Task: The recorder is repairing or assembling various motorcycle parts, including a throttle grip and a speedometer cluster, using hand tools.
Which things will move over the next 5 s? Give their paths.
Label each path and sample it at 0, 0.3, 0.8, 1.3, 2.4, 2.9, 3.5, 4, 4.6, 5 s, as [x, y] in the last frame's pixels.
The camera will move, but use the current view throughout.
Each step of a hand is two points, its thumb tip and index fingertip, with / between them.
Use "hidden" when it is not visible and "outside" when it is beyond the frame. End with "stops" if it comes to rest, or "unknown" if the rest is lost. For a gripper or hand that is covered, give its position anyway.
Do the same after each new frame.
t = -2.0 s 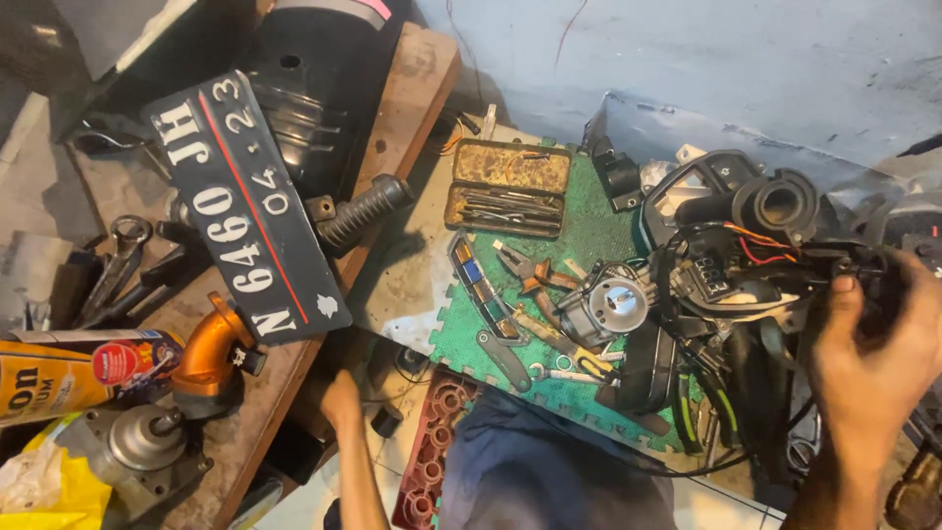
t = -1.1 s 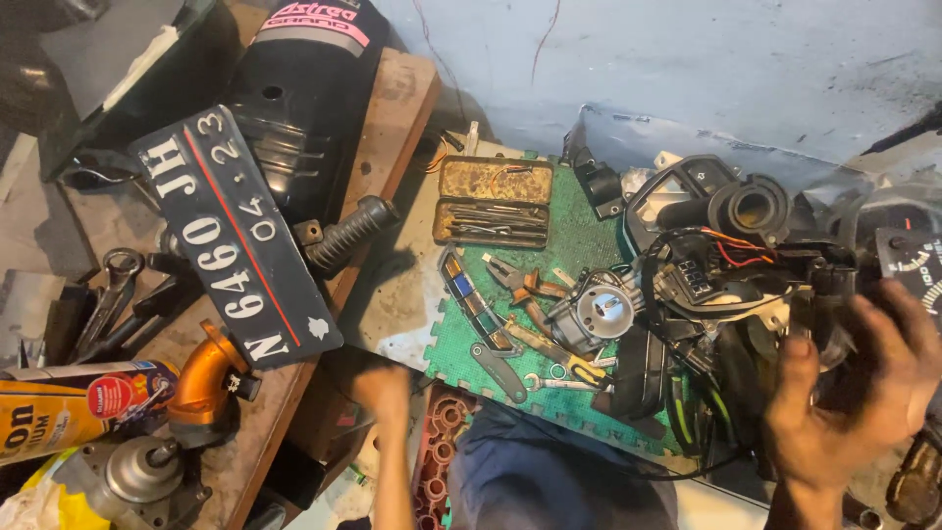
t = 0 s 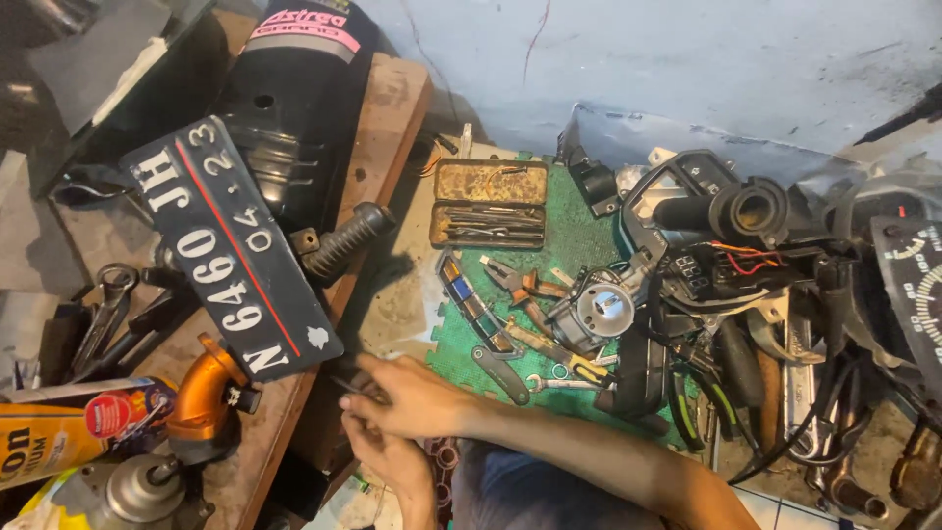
black throttle grip assembly: [755, 213] [755, 213] [755, 213] [755, 213] hidden hidden [799, 237] [777, 236] [800, 257] [763, 211]
black throttle cable: [353, 389] [439, 328] [468, 371] [466, 368] outside outside [685, 501] [726, 502] [726, 502] [728, 512]
left hand: [371, 401]/[366, 386] [456, 378]/[457, 371] [465, 408]/[462, 401] [432, 409]/[428, 398] [878, 356]/[825, 335] [820, 276]/[775, 283] [576, 174]/[562, 158] [638, 177]/[632, 147] [799, 307]/[868, 227] [784, 306]/[920, 216]
right hand: [353, 403]/[356, 365] [406, 283]/[408, 248] [459, 259]/[459, 244] [538, 258]/[509, 257] [906, 250]/outside [920, 175]/outside [846, 310]/[896, 245] [855, 317]/[913, 252] [877, 318]/[935, 256] [863, 307]/[902, 248]

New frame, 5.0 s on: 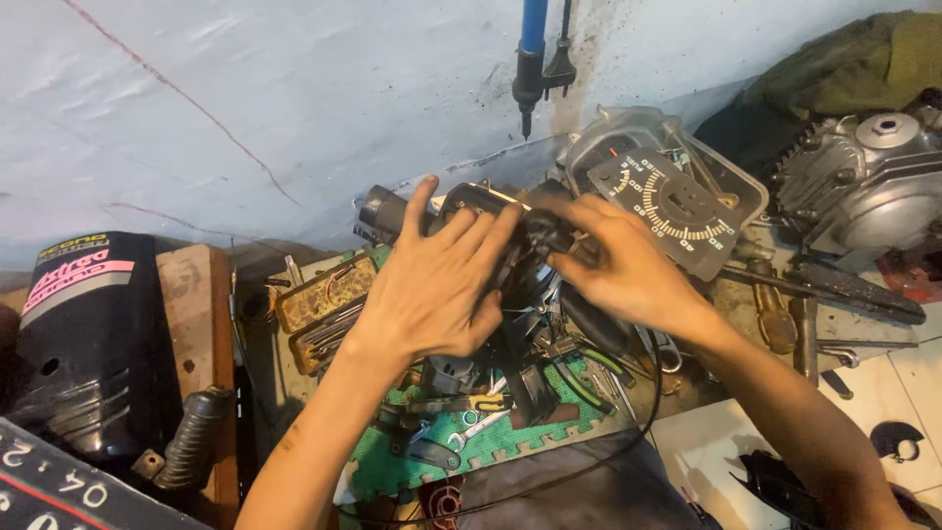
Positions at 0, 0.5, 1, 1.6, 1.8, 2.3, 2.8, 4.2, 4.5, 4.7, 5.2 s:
black throttle grip assembly: [456, 233] [452, 234] [451, 211] [502, 203] [479, 228] [429, 232] [409, 264] [388, 263] [391, 262] [382, 260] [327, 420]
black throttle cable: [545, 484] [540, 492] [532, 500] [527, 494] [527, 498] [529, 495] [487, 503] [491, 507] [493, 505] [493, 504] [535, 493]
left hand: [491, 301]/[504, 200] [489, 304]/[504, 235] [507, 260]/[413, 220] [561, 317]/[515, 232] [545, 302]/[507, 238] [495, 286]/[487, 247] [467, 287]/[446, 252] [443, 285]/[437, 252] [439, 284]/[433, 250] [438, 291]/[427, 255] [367, 441]/[370, 385]
right hand: [556, 260]/[549, 206] [529, 283]/[525, 214] [536, 230]/[519, 218] [569, 244]/[540, 216] [557, 271]/[537, 221] [540, 267]/[524, 221] [481, 385]/[481, 325] [505, 345]/[492, 333] [495, 359]/[498, 332] [486, 352]/[496, 335] [670, 267]/[673, 253]

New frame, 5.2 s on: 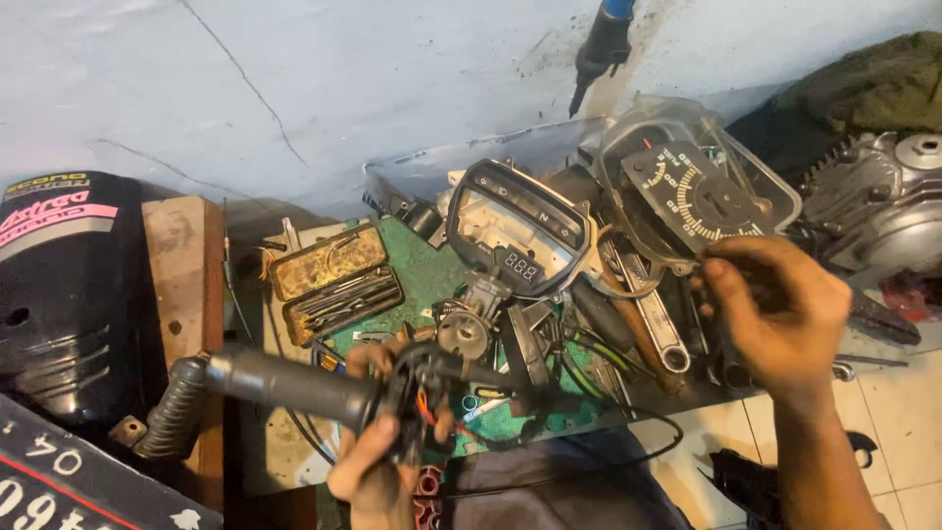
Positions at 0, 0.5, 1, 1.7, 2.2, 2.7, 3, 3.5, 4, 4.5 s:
black throttle grip assembly: [331, 393] [390, 441] [373, 448] [368, 435] [393, 391] [355, 386] [369, 387] [364, 391] [351, 364] [386, 331]
black throttle cable: [545, 480] [602, 460] [553, 478] [542, 471] [558, 471] [548, 473] [540, 479] [537, 480] [517, 488] [502, 487]
black switch housing half: [422, 221] [422, 221] [369, 189] [452, 185] [524, 261] hidden hidden hidden [471, 282] [501, 345]
blue plastic piece: hidden hidden hidden [425, 241] [486, 297] [409, 310] [444, 316] hidden hidden hidden
left hand: [384, 424]/[383, 359] [447, 480]/[437, 408] [433, 469]/[415, 410] [442, 443]/[420, 383] [463, 412]/[452, 354] [433, 403]/[424, 330] [452, 423]/[454, 343] [432, 410]/[439, 339] [413, 381]/[422, 313] [430, 341]/[440, 295]
right hand: [721, 262]/[726, 249] [507, 326]/[469, 293] [401, 229]/[378, 193] [443, 207]/[424, 142] [551, 250]/[496, 199] [503, 236]/[471, 197] [456, 328]/[436, 301] [426, 215]/[373, 138] [484, 261]/[442, 182] [510, 406]/[493, 300]

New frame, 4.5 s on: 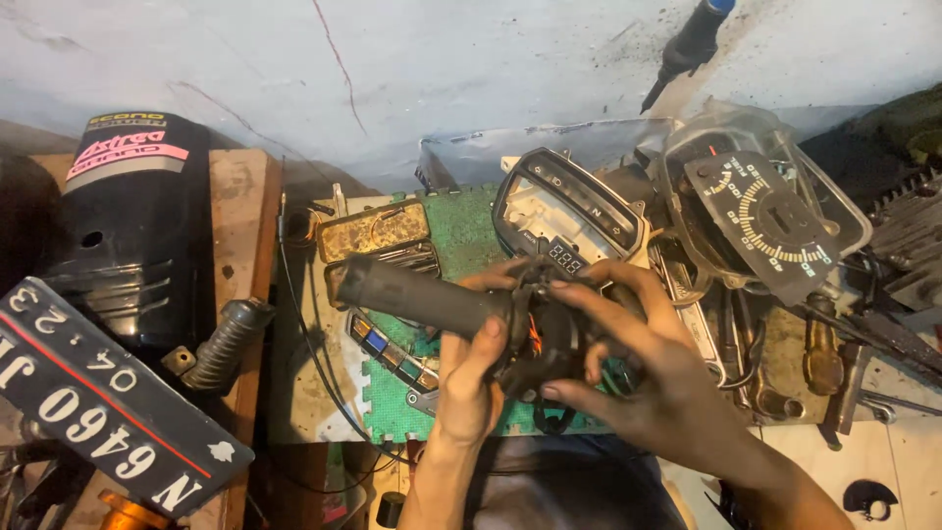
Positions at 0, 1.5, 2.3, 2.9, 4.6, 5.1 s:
black throttle grip assembly: [449, 306] [452, 328] [399, 322] [313, 421] hidden hidden
black throttle cable: [545, 474] [562, 478] [548, 469] [574, 475] hidden hidden
black switch housing half: [556, 339] [552, 352] [475, 301] [402, 418] hidden hidden
silver carburetor: [505, 313] [505, 313] [505, 313] [505, 313] [481, 262] [466, 257]
left hand: [493, 322]/[502, 281] [527, 386]/[505, 292] [486, 346]/[467, 290] [418, 463]/[397, 368] unknown
right hand: [555, 400]/[556, 293] [551, 338]/[529, 286] [587, 324]/[586, 298] [605, 238]/[611, 180] [495, 340]/[484, 319] [507, 317]/[473, 290]

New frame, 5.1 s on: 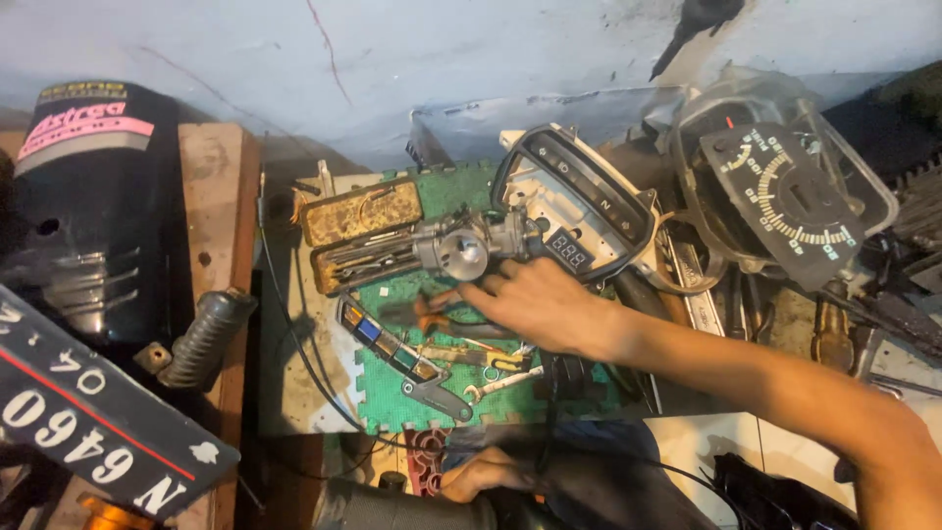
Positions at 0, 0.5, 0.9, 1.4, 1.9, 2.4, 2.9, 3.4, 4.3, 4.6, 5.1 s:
black throttle grip assembly: hidden hidden [443, 513] [443, 515] [450, 520] [444, 512] [370, 476] [388, 317] [447, 337] [450, 343] [392, 397]
black throttle cable: hidden hidden [493, 440] [494, 438] [493, 436] [495, 436] [541, 433] [524, 436] [352, 420] [358, 417] [317, 321]
black switch housing half: hidden hidden hidden hidden hidden hidden [449, 473] [469, 315] [540, 335] [539, 336] [467, 389]
silver carburetor: [465, 249] [462, 211] stops
orange-handled pliers: [434, 312] [457, 261] [475, 258] stops
yellow screwdriver: [471, 356] [471, 356] [471, 356] [448, 337] [471, 322] stops
small metal screw: hidden hidden hidden hidden hidden hidden [610, 288] [622, 340] [558, 333] [551, 334] hidden
right hand: [509, 312]/[472, 283] [507, 257]/[493, 244] [532, 327]/[517, 311] [531, 340]/[501, 317] [525, 357]/[501, 344] [533, 364]/[523, 352] [619, 306]/[623, 284] [640, 365]/[661, 342] [576, 345]/[578, 326] [568, 353]/[573, 331] [499, 405]/[500, 380]

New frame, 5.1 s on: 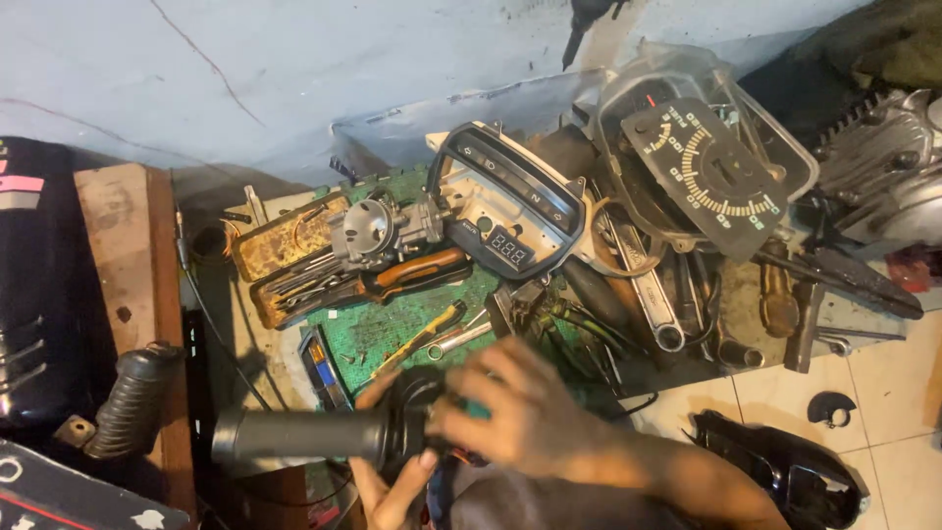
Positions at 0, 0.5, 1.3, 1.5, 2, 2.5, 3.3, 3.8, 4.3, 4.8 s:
black throttle grip assembly: [339, 436] [329, 449] [342, 407] [363, 374] [410, 321] [397, 311] [422, 289] [421, 298] [330, 352] [334, 464]
black throttle cable: [243, 371] [240, 385] [286, 444] [292, 441] [288, 458] [291, 457] [294, 454] [291, 469] [294, 461] [264, 417]
black switch housing half: [418, 412] [405, 420] [425, 389] [444, 362] [490, 320] [472, 315] [506, 306] [510, 312] [415, 350] [412, 466]
left hand: [435, 460]/[395, 374] [415, 465]/[378, 386] [434, 436]/[395, 360] [456, 407]/[422, 335] [503, 366]/[465, 297] [488, 361]/[462, 294] [515, 351]/[491, 281] [517, 356]/[490, 281] [410, 392]/[391, 323] [397, 514]/[403, 418]
right hand: [444, 430]/[441, 405] [436, 447]/[421, 419] [462, 413]/[439, 384] [491, 386]/[465, 358] [513, 339]/[522, 316] [502, 337]/[490, 305] [539, 331]/[536, 304] [534, 329]/[543, 308] [508, 311]/[509, 289] [558, 352]/[466, 320]

